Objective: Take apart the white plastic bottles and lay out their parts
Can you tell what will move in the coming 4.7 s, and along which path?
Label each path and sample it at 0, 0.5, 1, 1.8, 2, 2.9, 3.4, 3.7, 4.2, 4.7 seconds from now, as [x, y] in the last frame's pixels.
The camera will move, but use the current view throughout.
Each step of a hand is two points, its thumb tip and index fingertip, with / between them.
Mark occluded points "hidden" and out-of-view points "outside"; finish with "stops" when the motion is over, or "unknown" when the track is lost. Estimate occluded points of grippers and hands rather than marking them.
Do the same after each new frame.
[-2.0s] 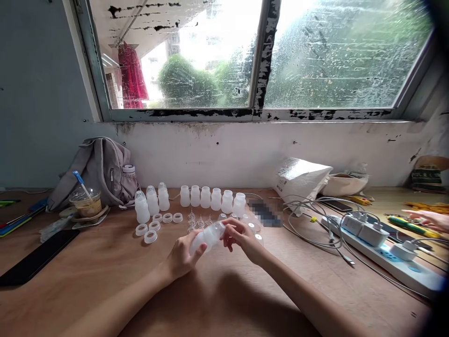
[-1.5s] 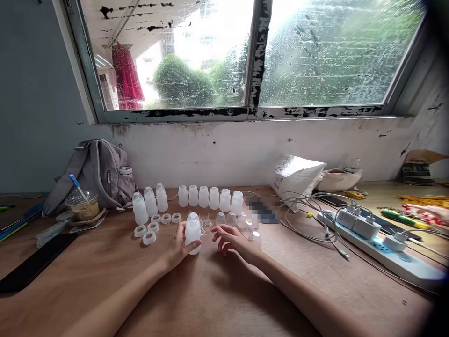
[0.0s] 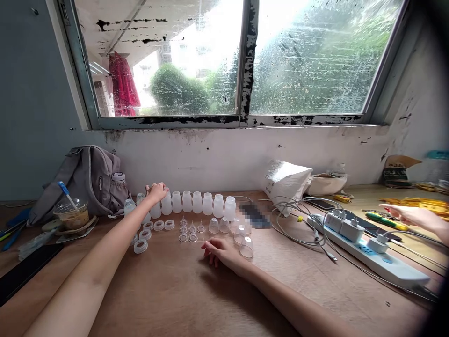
white screw ring: [145, 235] [145, 235] [146, 234] [168, 236] [168, 235] [168, 235] [172, 233] [196, 239] [198, 251] [198, 252]
white screw ring: [140, 246] [140, 246] [140, 246] [150, 241] [153, 240] [157, 238] stops
white screw ring: [133, 240] hidden hidden hidden hidden [144, 237] stops
clear silicone nipple: [192, 236] [192, 236] [192, 236] [192, 236] [192, 236] [192, 236] [192, 236] [196, 254] [198, 252] [198, 250]
left hand: [168, 189]/[166, 190] [167, 190]/[165, 189] [158, 218]/[162, 218] [166, 240]/[171, 233] [161, 236]/[166, 228] [160, 241]/[161, 228] [176, 236]/[175, 236] [198, 244]/[197, 236] [201, 261]/[200, 244] [202, 262]/[201, 242]
right hand: [205, 242]/[203, 250] [205, 242]/[202, 251] [205, 243]/[202, 252] [204, 243]/[202, 252] [204, 244]/[202, 252] [202, 245]/[201, 246] [195, 239]/[195, 235] [199, 256]/[199, 252] [208, 247]/[203, 246] [208, 247]/[203, 246]

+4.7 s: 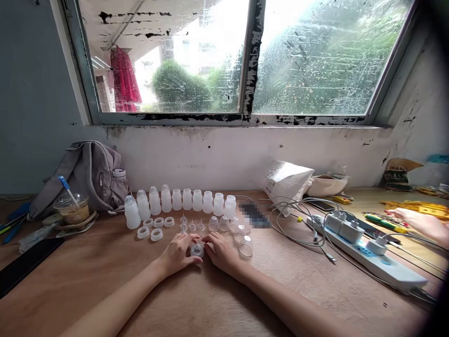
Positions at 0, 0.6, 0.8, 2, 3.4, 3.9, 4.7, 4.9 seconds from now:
white plastic baby bottle: [177, 199] [177, 199] [177, 199] [177, 199] [177, 248] [187, 244] stops
white screw ring: [197, 249] [197, 249] [200, 250] [206, 245] [204, 233] [202, 236] [198, 240] [198, 240]
clear silicone nipple: [197, 247] [197, 247] [200, 249] [204, 244] [204, 233] [206, 234] [204, 238] [204, 238]
left hand: [201, 259]/[201, 239] [196, 242]/[197, 246] [198, 242]/[198, 244] [195, 263]/[204, 241] [179, 237]/[182, 233] [191, 254]/[190, 230] [188, 253]/[189, 233] [187, 253]/[189, 233]
right hand: [208, 245]/[202, 244] [207, 255]/[198, 244] [206, 250]/[201, 246] [209, 244]/[206, 240] [211, 233]/[202, 230] [209, 235]/[206, 232] [209, 236]/[209, 238] [209, 236]/[209, 238]

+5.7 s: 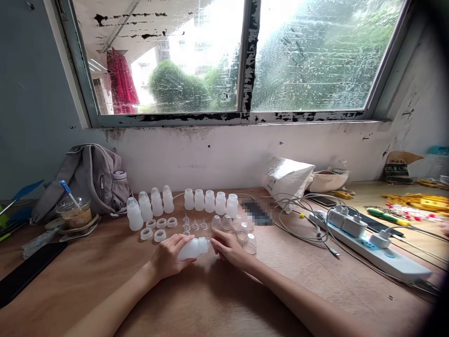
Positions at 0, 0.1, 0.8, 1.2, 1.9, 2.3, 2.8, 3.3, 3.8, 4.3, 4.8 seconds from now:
white plastic baby bottle: [191, 249] [192, 250] [192, 252] [194, 260] [193, 252] [192, 248] [194, 252] [195, 252] [200, 247] stops
white screw ring: [203, 245] [204, 247] [207, 249] [207, 258] [205, 249] [203, 245] [205, 249] [206, 250] [211, 234] [205, 228] [198, 232]
clear silicone nipple: [208, 243] [210, 245] hidden hidden [211, 248] [209, 243] [212, 247] [212, 248] [214, 228] [207, 223] [197, 226]
clear plastic bottle cap: [250, 244] [250, 244] [250, 244] [250, 244] [247, 242] [215, 238] [212, 247] [212, 249] [213, 229] [207, 224] [198, 226]
left hand: [193, 259]/[194, 238] [194, 260]/[196, 239] [195, 264]/[197, 240] [196, 273]/[201, 246] [195, 263]/[198, 240] [194, 259]/[196, 238] [196, 263]/[197, 241] [196, 263]/[198, 243] [195, 254]/[200, 233] [196, 250]/[199, 235] [194, 235]/[189, 213]
right hand: [210, 238]/[216, 249] [211, 237]/[218, 252] [206, 258]/[204, 240] [205, 263]/[212, 260] [246, 243]/[241, 236] [222, 239]/[219, 234] [216, 248]/[215, 243] [214, 247]/[214, 243] [219, 227]/[212, 231] [219, 228]/[211, 233] [215, 232]/[209, 238]

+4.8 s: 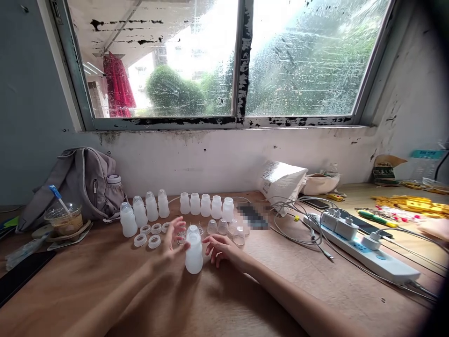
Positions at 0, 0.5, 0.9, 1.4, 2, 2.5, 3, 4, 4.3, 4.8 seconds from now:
white plastic baby bottle: [194, 251] [190, 228] [176, 198] [176, 203] stops
white screw ring: [193, 237] [187, 214] [174, 188] [173, 195] stops
white screw ring: [154, 242] [154, 242] [154, 242] [154, 242] [154, 242] [155, 240] [181, 234] [192, 246] [194, 247] [198, 240]
clear silicone nipple: [181, 239] [181, 239] [181, 239] [181, 239] [181, 239] [181, 238] [191, 247] [192, 247] [194, 246] [197, 239]
clear plastic bottle cap: [193, 231] [186, 208] [173, 185] hidden hidden [173, 191] stops
left hand: [189, 241]/[184, 218] [191, 209]/[191, 205] [178, 184]/[175, 182] [176, 190]/[174, 189] [177, 192]/[176, 184] [161, 241]/[155, 241] [185, 236]/[182, 232] [193, 242]/[194, 243] [192, 237]/[192, 242] [191, 243]/[196, 241]
right hand: [210, 237]/[204, 242] [210, 238]/[205, 245] [209, 240]/[205, 246] [209, 241]/[204, 248] [209, 242]/[204, 251] [185, 241]/[186, 237] [195, 247]/[192, 244] [205, 242]/[197, 238] [199, 248]/[195, 243] [203, 240]/[202, 237]

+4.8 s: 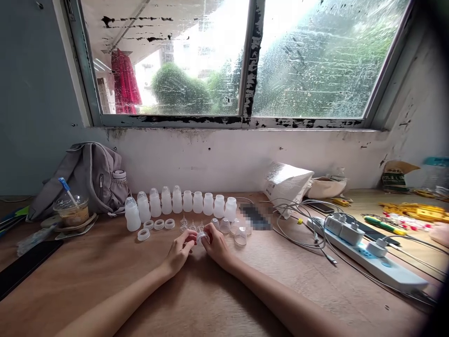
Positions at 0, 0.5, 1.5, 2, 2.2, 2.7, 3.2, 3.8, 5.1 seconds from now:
white plastic baby bottle: [187, 201] [187, 201] [189, 206] [189, 238] [190, 240] [191, 234] [189, 237] [187, 239] [183, 238]
white screw ring: [201, 238] [203, 241] [208, 235] [205, 232] [203, 227] [203, 226] [199, 231] [197, 234] [194, 235]
clear silicone nipple: [199, 237] [201, 241] [207, 238] [205, 232] [204, 226] [207, 223] [205, 228] [203, 231] [201, 233]
left hand: [193, 240]/[199, 238] [199, 247]/[199, 245] [191, 204]/[191, 204] [188, 231]/[191, 225] [191, 235]/[192, 226] [195, 239]/[194, 223] [191, 244]/[193, 226] [188, 246]/[191, 227] [184, 247]/[190, 229]
right hand: [205, 238]/[204, 235] [204, 240]/[206, 238] [210, 236]/[201, 232] [207, 233]/[202, 225] [208, 234]/[204, 217] [211, 226]/[208, 218] [207, 229]/[206, 223] [206, 229]/[204, 229] [204, 229]/[204, 231]

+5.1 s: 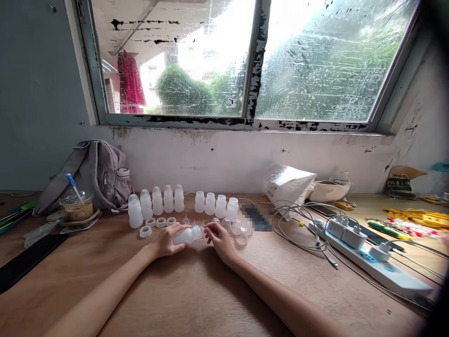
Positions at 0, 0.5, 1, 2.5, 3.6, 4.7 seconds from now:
clear plastic bottle cap: [226, 225] [226, 225] [226, 225] [226, 225] [214, 217] [206, 232]
left hand: [185, 245]/[191, 227] [187, 247]/[194, 229] [188, 248]/[194, 230] [197, 244]/[199, 234] [193, 237]/[194, 230] [194, 241]/[194, 236]
right hand: [206, 227]/[206, 230] [207, 225]/[211, 240] [205, 228]/[211, 240] [202, 232]/[204, 237] [220, 216]/[219, 216] [207, 231]/[204, 229]

